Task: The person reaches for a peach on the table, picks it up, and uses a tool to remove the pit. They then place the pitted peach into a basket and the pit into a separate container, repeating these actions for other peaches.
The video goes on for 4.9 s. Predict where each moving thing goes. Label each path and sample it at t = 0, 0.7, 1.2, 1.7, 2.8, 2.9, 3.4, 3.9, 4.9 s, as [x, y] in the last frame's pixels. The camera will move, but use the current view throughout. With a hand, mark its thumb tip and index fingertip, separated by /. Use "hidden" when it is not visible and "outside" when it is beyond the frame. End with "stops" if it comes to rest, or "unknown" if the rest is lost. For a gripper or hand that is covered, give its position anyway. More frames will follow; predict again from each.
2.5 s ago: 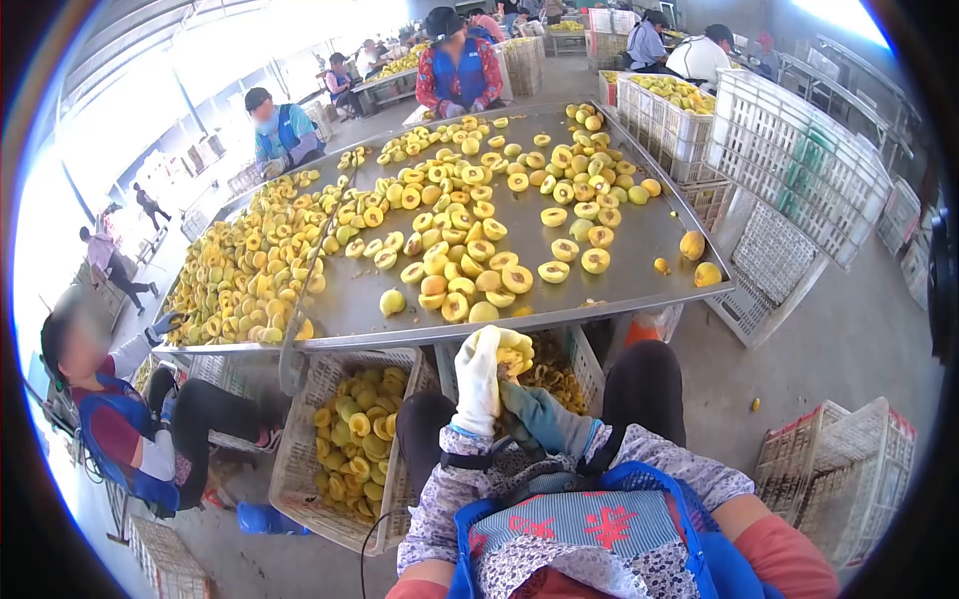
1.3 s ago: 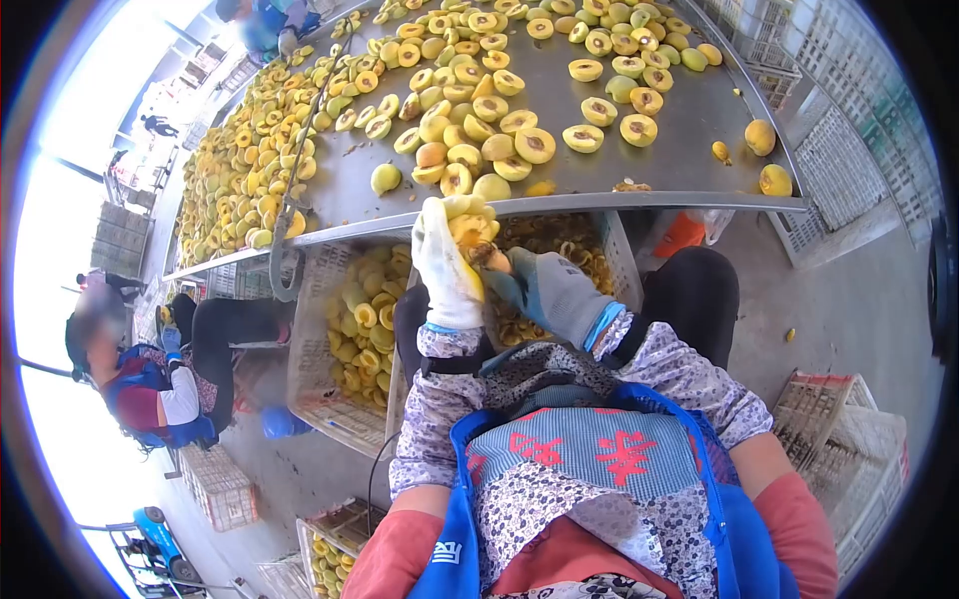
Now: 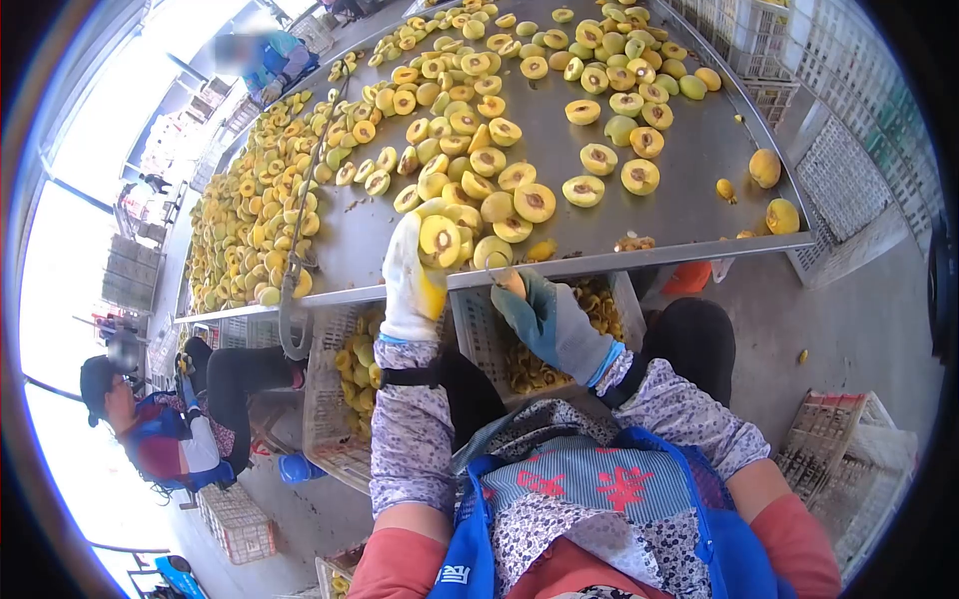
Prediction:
pitting tool with wooden handle: [508, 279] [515, 303] [517, 309] [520, 315] [517, 332] [517, 330] [546, 342] [546, 303] [524, 294]
yellow peach half: [439, 240] [493, 284] [496, 290] [501, 295] [507, 305] [505, 304] [400, 317] hidden hidden
yellow peach half: [431, 215] [431, 215] [431, 215] [431, 215] [431, 215] [431, 215] [431, 215] [431, 216] [510, 282]
left hand: [451, 242]/[435, 207] [523, 277]/[522, 275] [524, 286]/[519, 278] [506, 277]/[520, 270] [491, 260]/[531, 283] [485, 261]/[522, 278] [375, 300]/[391, 288] [430, 228]/[403, 234] [514, 268]/[504, 244]
right hand: [502, 301]/[504, 297] [504, 315]/[493, 315] [504, 327]/[494, 323] [511, 326]/[498, 329] [520, 343]/[544, 384] [512, 353]/[525, 374] [535, 351]/[550, 342] [542, 316]/[557, 309] [517, 305]/[516, 306]

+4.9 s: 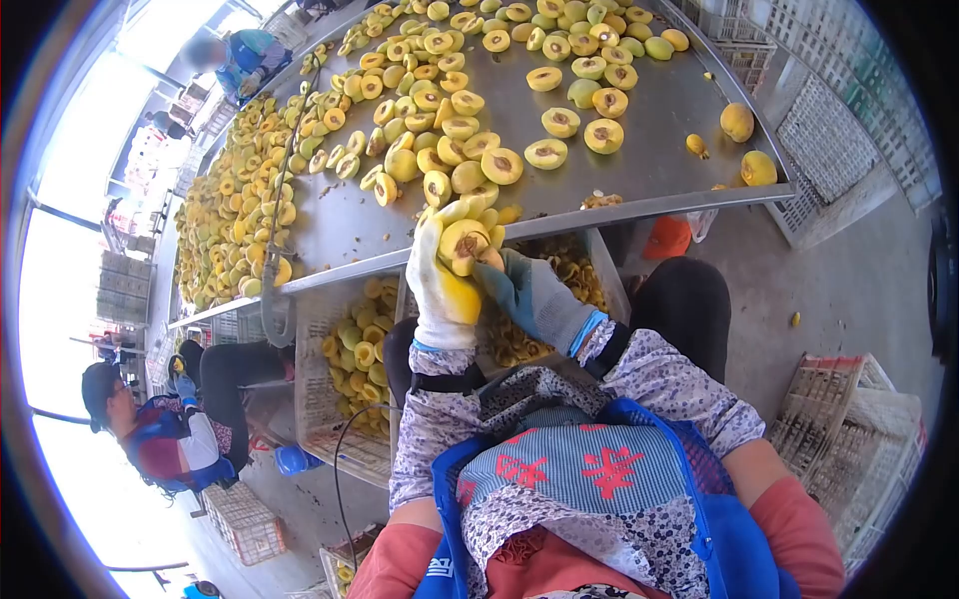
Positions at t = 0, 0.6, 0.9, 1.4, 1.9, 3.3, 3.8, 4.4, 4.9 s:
pitting tool with wooden handle: [487, 258] [487, 277] [476, 289] [498, 284] [498, 290] [509, 284] [502, 279] [507, 240] [497, 262]
yellow peach half: [465, 243] [474, 261] [478, 273] [488, 266] [488, 269] hidden hidden hidden hidden
yellow peach half: [426, 219] [426, 219] [426, 219] [426, 219] [426, 219] [426, 219] [461, 215] [488, 231] [483, 248]
left hand: [467, 228]/[458, 206] [452, 237]/[475, 225] [456, 241]/[478, 227] [463, 239]/[477, 214] [492, 245]/[488, 222] [333, 251]/[331, 254] [463, 211]/[437, 208] [482, 237]/[469, 208] [495, 237]/[474, 213]
right hand: [479, 268]/[481, 271] [472, 280]/[478, 310] [476, 292]/[487, 341] [487, 295]/[492, 311] [489, 301]/[485, 315] [508, 298]/[526, 290] [494, 286]/[502, 318] [501, 254]/[499, 252] [486, 272]/[484, 273]

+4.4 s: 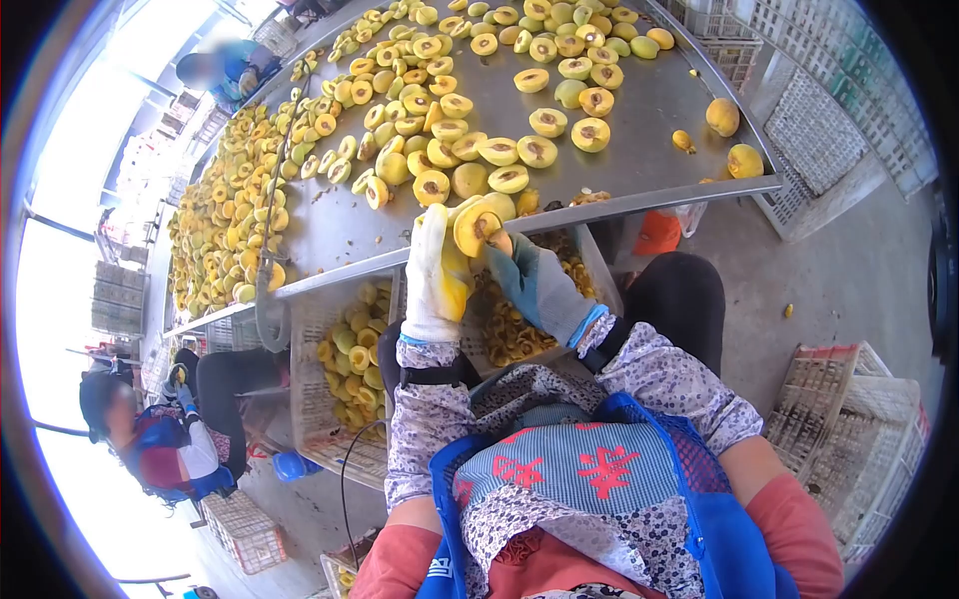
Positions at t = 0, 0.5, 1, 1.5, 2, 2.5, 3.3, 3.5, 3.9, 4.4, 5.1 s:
pitting tool with wooden handle: [498, 238] [488, 260] [483, 257] [479, 275] [497, 281] [511, 285] [486, 276] [485, 265] [470, 263] [483, 272] [476, 286]
yellow peach half: [478, 229] [474, 246] [477, 246] [479, 259] [472, 272] hidden hidden hidden hidden hidden hidden
yellow peach half: hidden hidden hidden [400, 204] [400, 204] [400, 204] [408, 200] [384, 194] [446, 252] [462, 257] [466, 269]
left hand: [472, 235]/[460, 207] [485, 235]/[464, 212] [440, 228]/[457, 207] [453, 227]/[476, 212] [451, 232]/[477, 212] [321, 293]/[316, 288] [421, 205]/[401, 180] [406, 193]/[383, 169] [391, 231]/[442, 209] [436, 226]/[456, 210] [444, 223]/[477, 247]
right hand: [491, 252]/[490, 251] [477, 270]/[475, 272] [485, 261]/[493, 320] [481, 276]/[499, 330] [473, 302]/[503, 347] [500, 298]/[518, 298] [483, 291]/[496, 286] [476, 278]/[488, 272] [463, 272]/[474, 276] [473, 280]/[473, 294] [474, 297]/[496, 335]

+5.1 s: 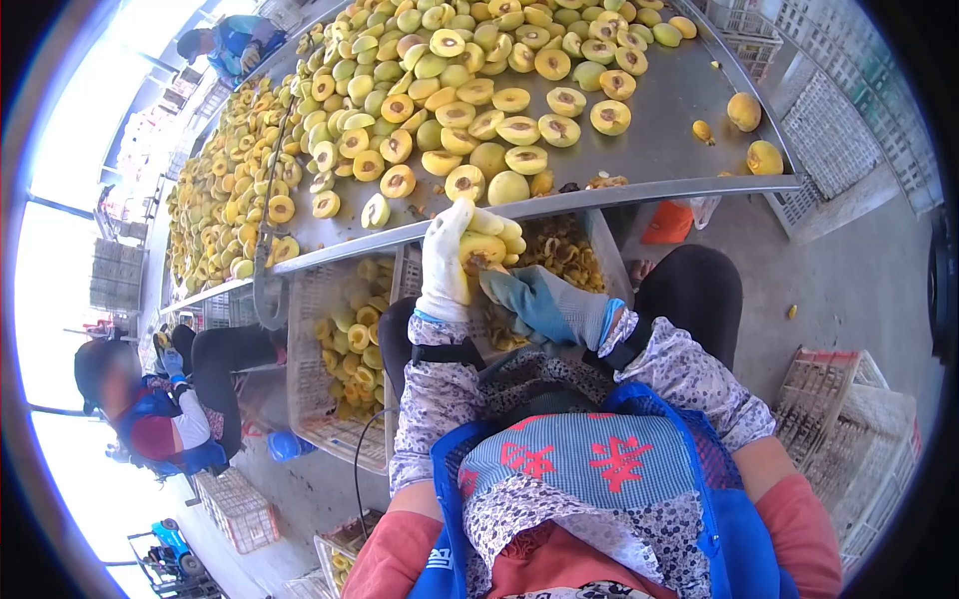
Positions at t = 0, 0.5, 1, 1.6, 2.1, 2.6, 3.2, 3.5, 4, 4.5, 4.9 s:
pitting tool with wooden handle: [489, 268] hidden hidden [521, 290] [516, 259] [510, 229] [502, 243] [496, 245] [499, 256] [494, 264] [494, 273]
yellow peach half: [481, 250] [484, 259] [488, 266] [373, 278] hidden hidden hidden hidden hidden hidden hidden
yellow peach half: [465, 184] [465, 184] [465, 184] [465, 184] [462, 174] [480, 210] [468, 232] [489, 238] [497, 243] [494, 250] [495, 255]
left hand: [457, 200]/[491, 227] [468, 207]/[499, 234] [470, 213]/[500, 234] [341, 244]/[362, 241] [478, 176]/[446, 170] [473, 198]/[466, 169] [417, 203]/[471, 186] [428, 208]/[486, 196] [473, 215]/[486, 204] [455, 214]/[489, 210] [476, 210]/[513, 238]
right hand: [486, 280]/[506, 320] [486, 288]/[506, 323] [494, 293]/[513, 331] [509, 301]/[527, 306] [512, 272]/[525, 267] [500, 244]/[492, 250] [506, 279]/[485, 246] [490, 256]/[496, 265] [495, 260]/[495, 264] [493, 265]/[491, 308] [488, 285]/[500, 322]

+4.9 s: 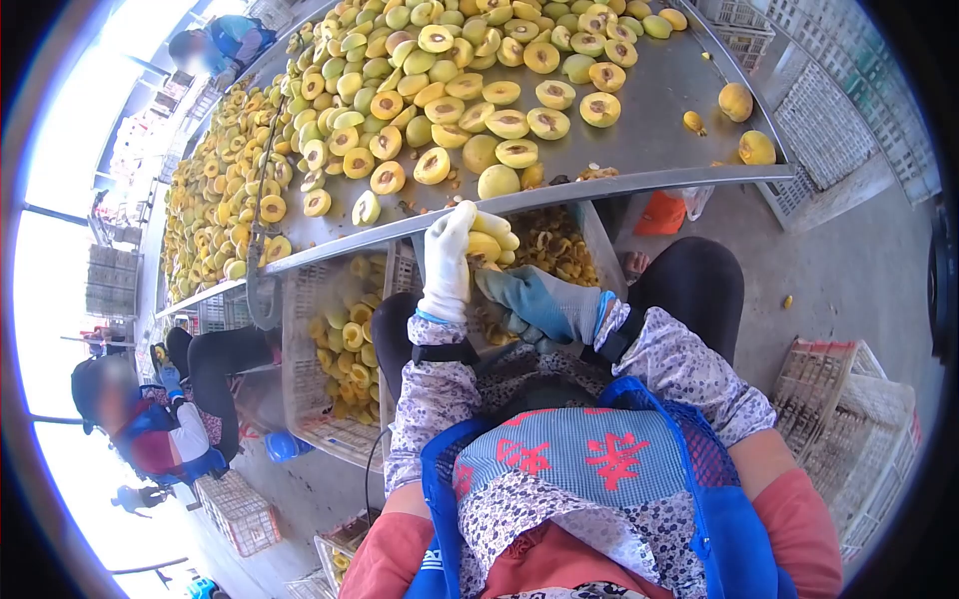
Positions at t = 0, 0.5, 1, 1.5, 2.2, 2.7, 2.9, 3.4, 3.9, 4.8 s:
pitting tool with wooden handle: [484, 267] [487, 271] [487, 299] [510, 245] [486, 240] [469, 260] [471, 271] [475, 255] [473, 255] [500, 274]
yellow peach half: [481, 247] [488, 250] [402, 255] hidden hidden hidden hidden hidden hidden hidden
yellow peach half: [433, 166] [433, 166] [433, 166] [430, 158] [448, 237] [437, 259] [444, 265] [458, 247] [466, 240] [494, 249]
left hand: [465, 204]/[502, 232] [460, 202]/[499, 221] [363, 223]/[388, 223] [437, 154]/[406, 154] [407, 211]/[445, 191] [419, 239]/[437, 217] [416, 237]/[443, 224] [426, 221]/[450, 194] [434, 219]/[455, 188] [473, 221]/[494, 201]
right hand: [478, 279]/[491, 316] [480, 277]/[499, 313] [479, 305]/[489, 314] [504, 257]/[517, 251] [480, 260]/[494, 258] [458, 277]/[465, 276] [459, 285]/[471, 287] [468, 265]/[474, 308] [480, 249]/[481, 317] [487, 279]/[473, 305]

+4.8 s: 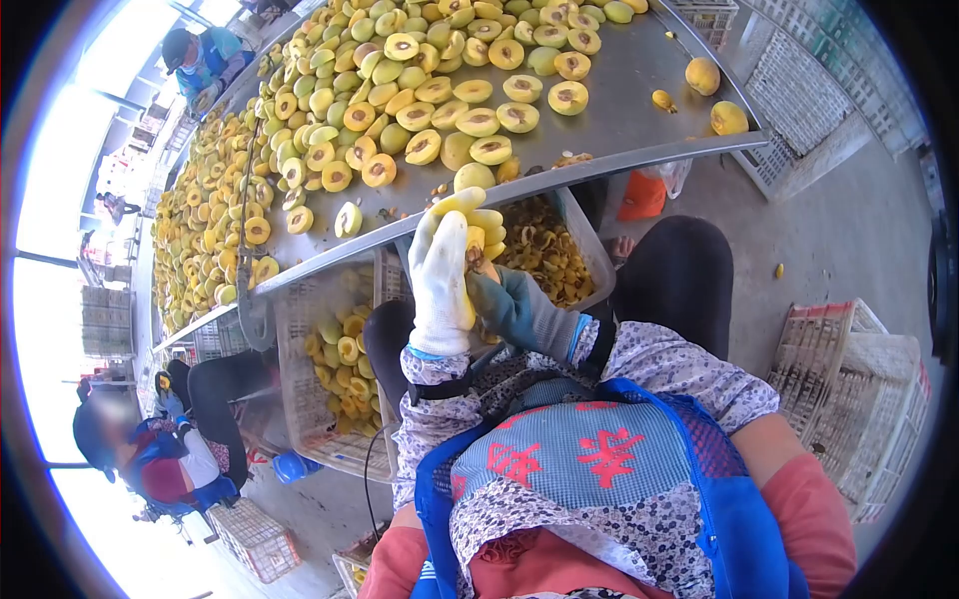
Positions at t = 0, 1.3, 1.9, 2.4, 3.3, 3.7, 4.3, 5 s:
pitting tool with wooden handle: [484, 268] hidden [476, 287] [474, 262] [470, 244] [468, 257] [473, 276] [479, 297]
yellow peach half: [474, 243] [461, 251] [364, 264] hidden hidden hidden hidden hidden
pale yellow peach half: [348, 220] [348, 220] [350, 211] [351, 204] [444, 232] [447, 242] [458, 248] [392, 256]
left hand: [451, 217]/[469, 196] [434, 216]/[463, 208] [324, 245]/[338, 225] [365, 205]/[347, 205] [412, 213]/[437, 190] [426, 226]/[445, 213] [428, 216]/[464, 228] [356, 235]/[375, 225]
right hand: [471, 273]/[460, 302] [466, 274]/[482, 315] [475, 305]/[482, 302] [468, 274]/[481, 273] [461, 261]/[466, 255] [456, 268]/[457, 274] [459, 267]/[489, 318] [470, 308]/[477, 312]

